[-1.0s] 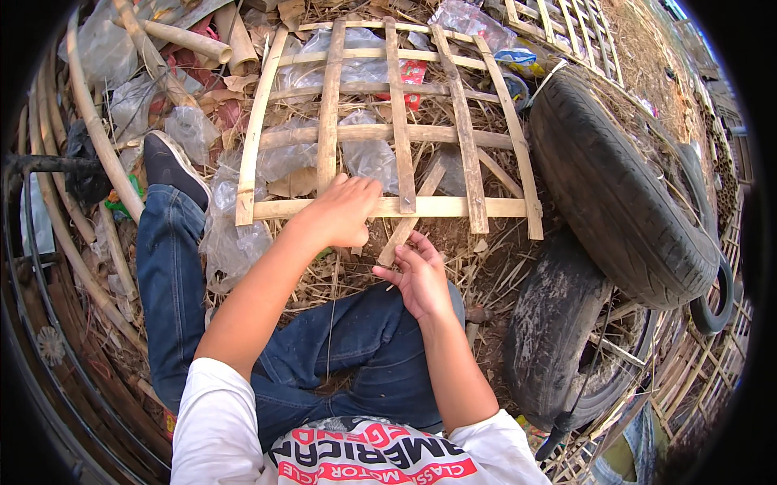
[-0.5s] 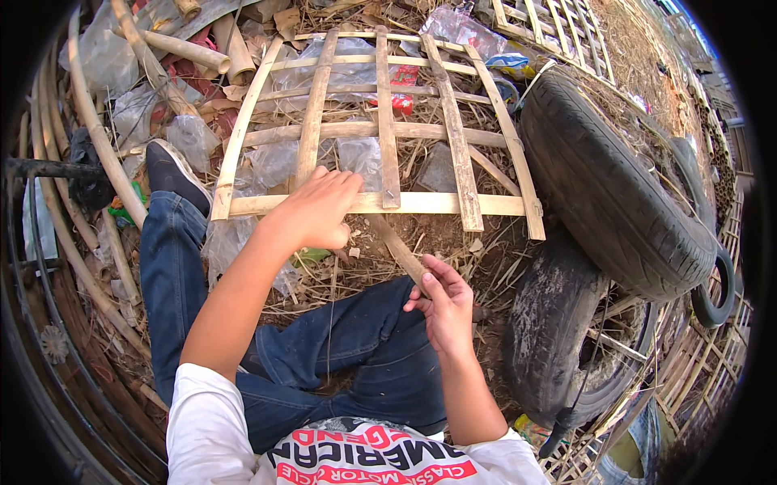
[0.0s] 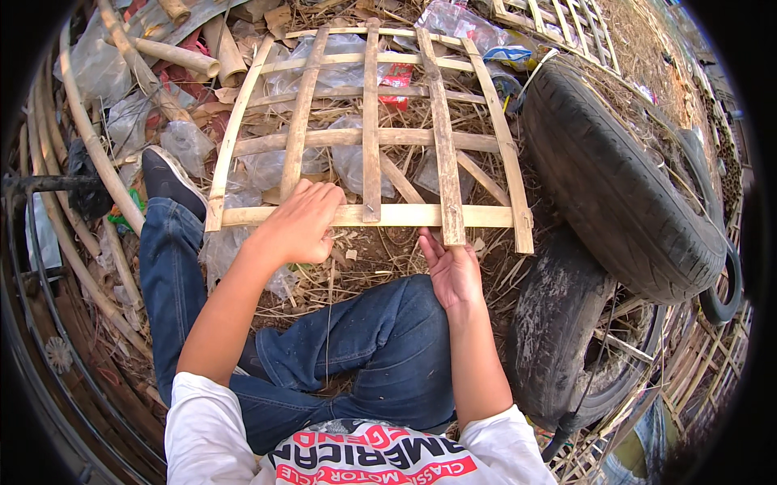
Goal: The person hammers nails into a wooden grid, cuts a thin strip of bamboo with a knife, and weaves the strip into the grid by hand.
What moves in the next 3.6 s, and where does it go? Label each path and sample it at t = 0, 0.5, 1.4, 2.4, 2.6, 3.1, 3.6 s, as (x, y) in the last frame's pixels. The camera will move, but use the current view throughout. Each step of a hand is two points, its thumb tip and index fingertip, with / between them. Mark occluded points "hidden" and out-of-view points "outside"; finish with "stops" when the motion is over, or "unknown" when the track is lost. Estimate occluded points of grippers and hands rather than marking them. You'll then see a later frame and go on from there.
woven bamboo grid: (369, 131) (372, 130) (379, 131) stops
left hand: (322, 236)/(333, 208) (319, 236)/(330, 209) (326, 246)/(338, 215) (347, 243)/(354, 214) (347, 242)/(355, 211) (354, 240)/(358, 212) (355, 237)/(359, 210)
right hand: (446, 231)/(440, 224) (440, 243)/(438, 225) (453, 249)/(445, 228) (469, 229)/(466, 223) (470, 227)/(463, 225) (469, 227)/(460, 221) (475, 229)/(462, 220)

